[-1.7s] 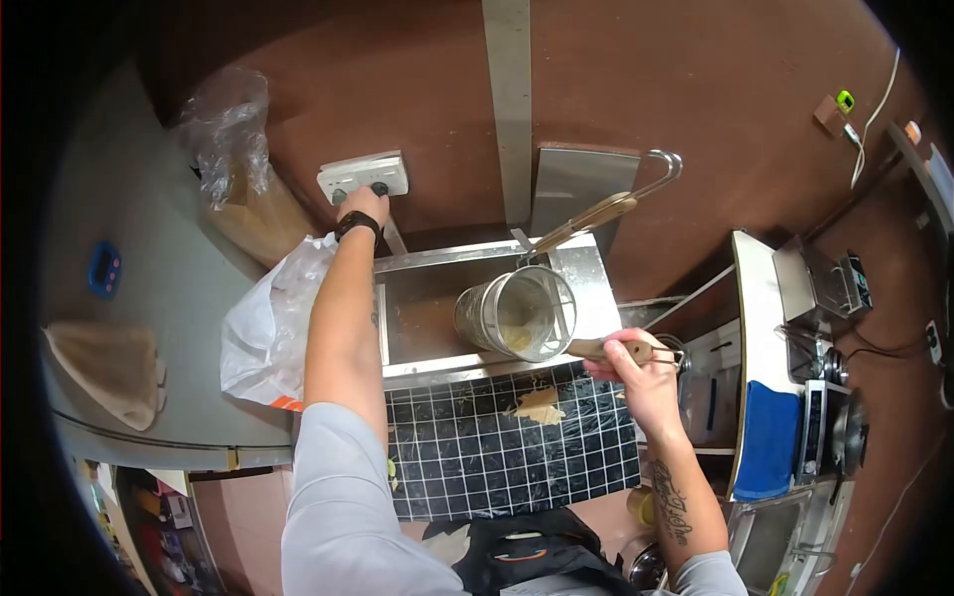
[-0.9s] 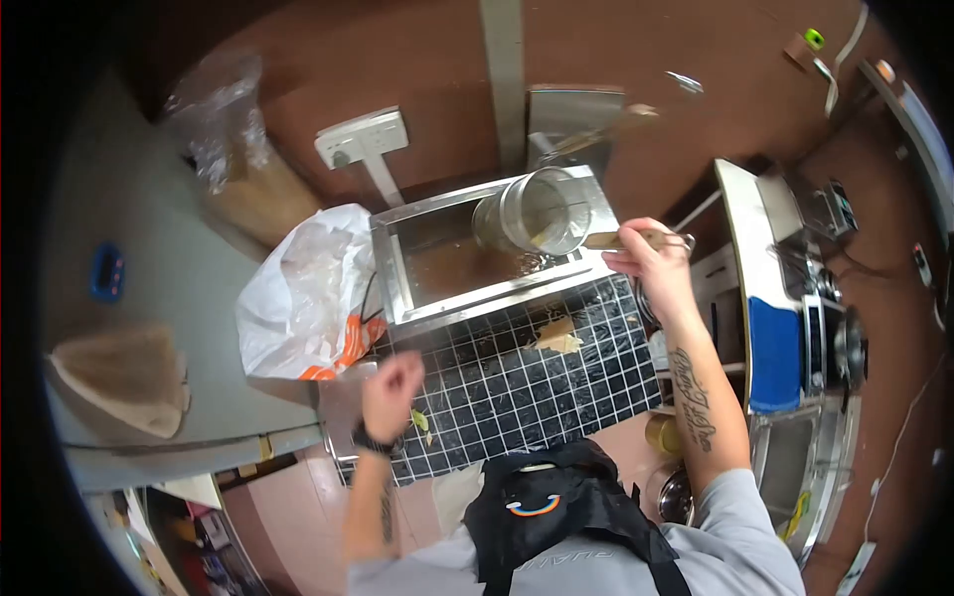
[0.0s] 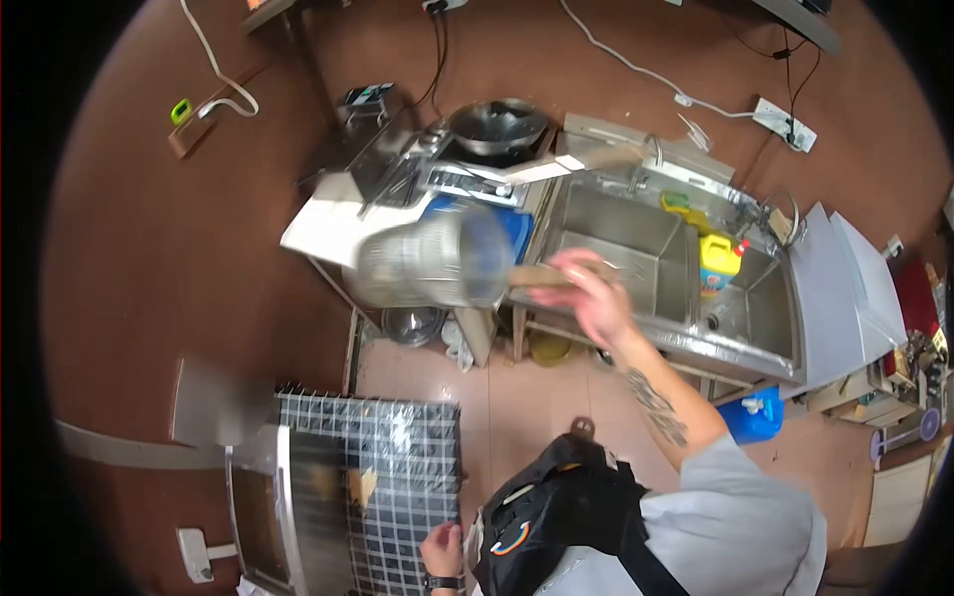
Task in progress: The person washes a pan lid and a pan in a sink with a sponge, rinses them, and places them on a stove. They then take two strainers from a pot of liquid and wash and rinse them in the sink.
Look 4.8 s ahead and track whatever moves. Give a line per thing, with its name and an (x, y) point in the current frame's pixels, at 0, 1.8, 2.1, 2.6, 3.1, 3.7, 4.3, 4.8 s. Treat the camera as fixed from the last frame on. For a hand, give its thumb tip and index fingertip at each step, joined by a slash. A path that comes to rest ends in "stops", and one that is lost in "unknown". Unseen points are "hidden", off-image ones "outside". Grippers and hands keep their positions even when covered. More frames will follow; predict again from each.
mesh strainer with wooden handle: (410, 264) (637, 250) (620, 231) (621, 233) (623, 229) (642, 216) (642, 220) (634, 214)
mesh strainer with wooden handle: (462, 253) (665, 217) stops
left hand: (454, 528)/(452, 526) (612, 279)/(611, 287) (608, 267)/(610, 281) (602, 270)/(605, 281) (609, 272)/(605, 272) (637, 255)/(629, 249) stops
right hand: (564, 269)/(553, 267) (802, 157)/(802, 156) (657, 177)/(656, 171) (648, 183)/(649, 175) (629, 210)/(635, 211) (650, 201)/(656, 219) (658, 207)/(649, 222) (648, 200)/(638, 216)

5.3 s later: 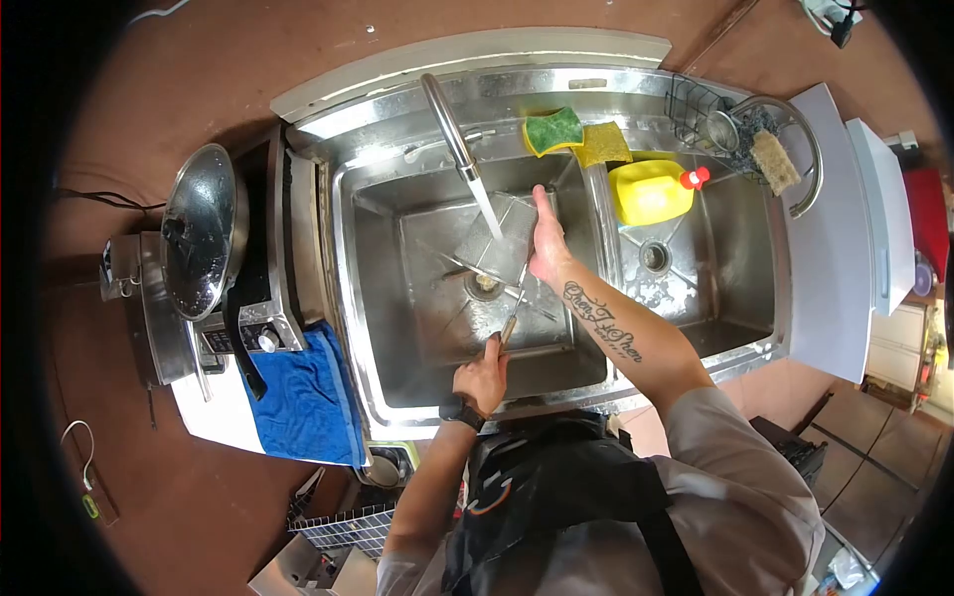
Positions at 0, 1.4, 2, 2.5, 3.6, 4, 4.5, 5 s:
mesh strainer with wooden handle: (501, 241) (476, 260) (477, 225) (502, 213) (496, 235) (495, 221) (469, 223) (472, 230)
left hand: (506, 357)/(495, 344) (445, 304)/(456, 288) (450, 256)/(472, 242) (456, 238)/(474, 221) (465, 233)/(486, 219) (473, 222)/(476, 220) (435, 237)/(450, 227) (438, 241)/(459, 225)
right hand: (538, 190)/(506, 206) (497, 207)/(487, 202) (467, 229)/(481, 171) (503, 208)/(526, 148) (512, 220)/(514, 168) (505, 215)/(515, 161) (473, 205)/(483, 165) (481, 215)/(486, 181)

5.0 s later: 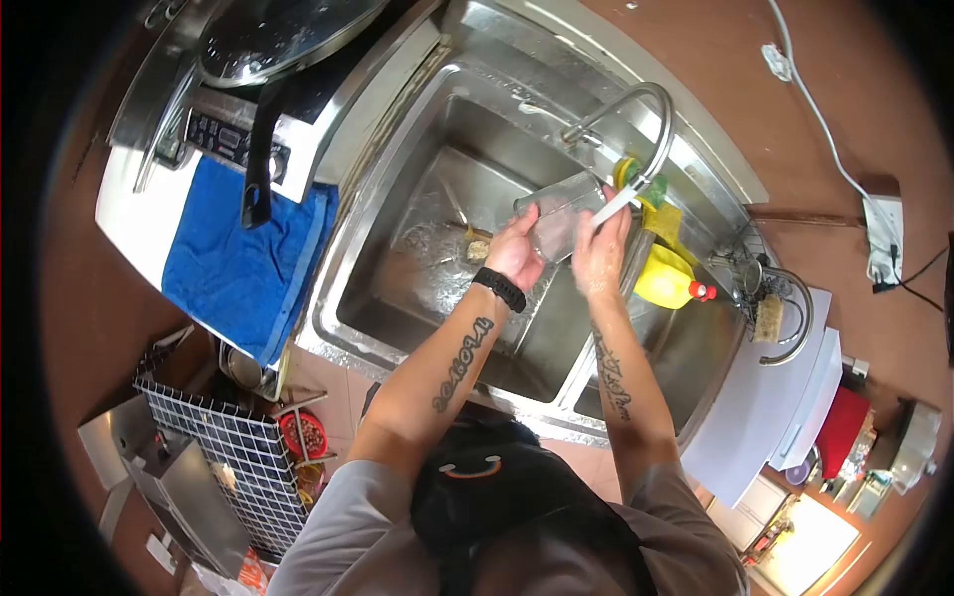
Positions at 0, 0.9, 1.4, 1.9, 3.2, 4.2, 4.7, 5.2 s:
mesh strainer with wooden handle: (565, 216) (550, 192) (554, 203) (586, 239) (533, 261) (531, 287) (539, 293) (575, 321)
yellow scouring cloth: (663, 222) (663, 222) (663, 222) (663, 222) (646, 304) (688, 308) (685, 309) (639, 307)
left hand: (526, 202)/(550, 203) (505, 176)/(538, 177) (509, 199)/(530, 195) (576, 294)/(574, 279) (501, 331)/(490, 333) (504, 359)/(495, 360) (512, 362)/(504, 362) (531, 397)/(520, 385)
right hand: (587, 213)/(609, 190) (589, 200)/(586, 186) (577, 209)/(605, 187) (608, 234)/(613, 229) (669, 308)/(664, 301) (717, 294)/(699, 289) (711, 298)/(696, 291) (662, 300)/(652, 294)

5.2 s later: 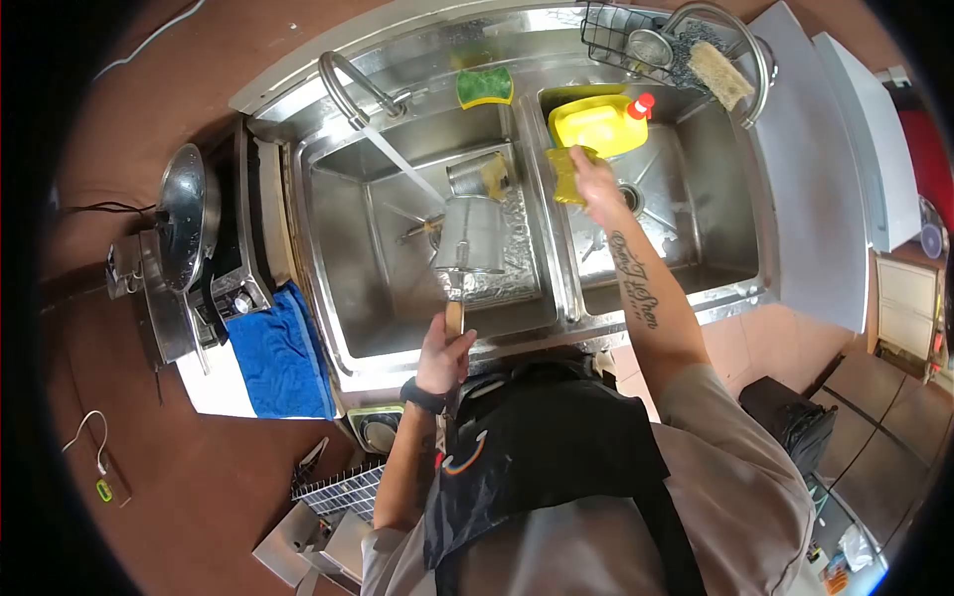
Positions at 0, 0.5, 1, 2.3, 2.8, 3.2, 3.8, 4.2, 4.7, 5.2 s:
mesh strainer with wooden handle: (470, 241) (535, 243) (553, 211) (562, 208) (557, 207) (558, 211) (573, 203) (604, 200) (565, 187) (570, 188)
yellow scouring cloth: (568, 174) (546, 207) (550, 166) (569, 193) (557, 229) (579, 175) (586, 220) (618, 234) (614, 196) (594, 227)
left hand: (472, 332)/(459, 328) (510, 319)/(503, 314) (511, 301)/(504, 291) (507, 264)/(497, 264) (510, 255)/(501, 254) (521, 254)/(508, 258) (536, 248)/(529, 254) (573, 239)/(565, 251) (548, 255)/(537, 259) (564, 259)/(554, 243)
right hand: (576, 151)/(568, 153) (532, 229)/(524, 207) (543, 189)/(536, 166) (560, 210)/(562, 177) (555, 234)/(550, 205) (568, 202)/(566, 175) (584, 233)/(579, 201) (598, 226)/(597, 223) (606, 210)/(612, 177) (586, 232)/(566, 188)

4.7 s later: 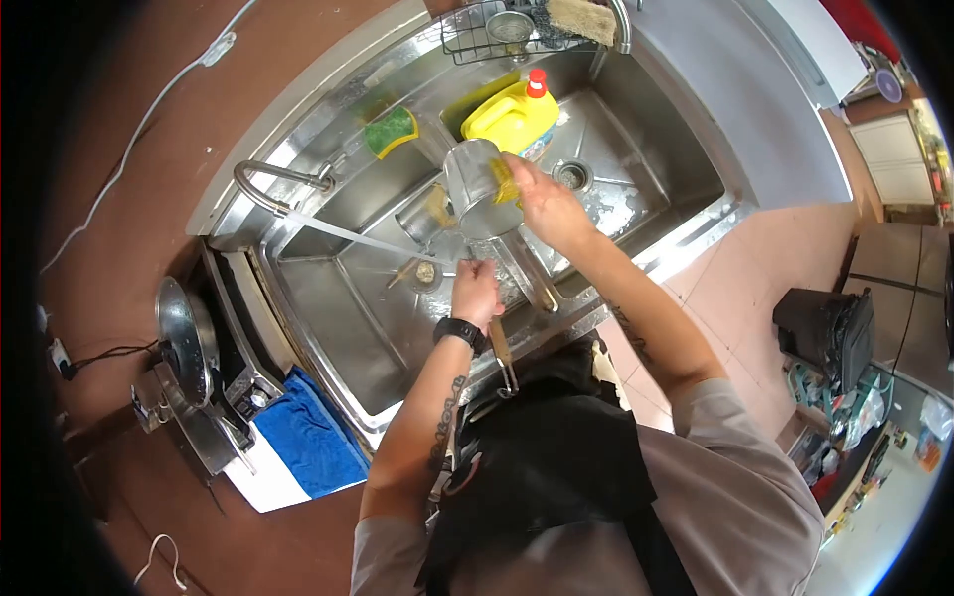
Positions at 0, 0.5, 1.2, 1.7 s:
mesh strainer with wooden handle: (483, 191) (472, 190) (463, 190) (448, 198)
yellow scouring cloth: (505, 179) (501, 212) (493, 196) (518, 141)
left hand: (492, 259)/(485, 266) (492, 256)/(483, 245) (504, 266)/(487, 247) (493, 288)/(475, 262)
right hand: (523, 195)/(514, 162) (510, 223)/(474, 191) (489, 201)/(498, 201) (502, 162)/(511, 156)

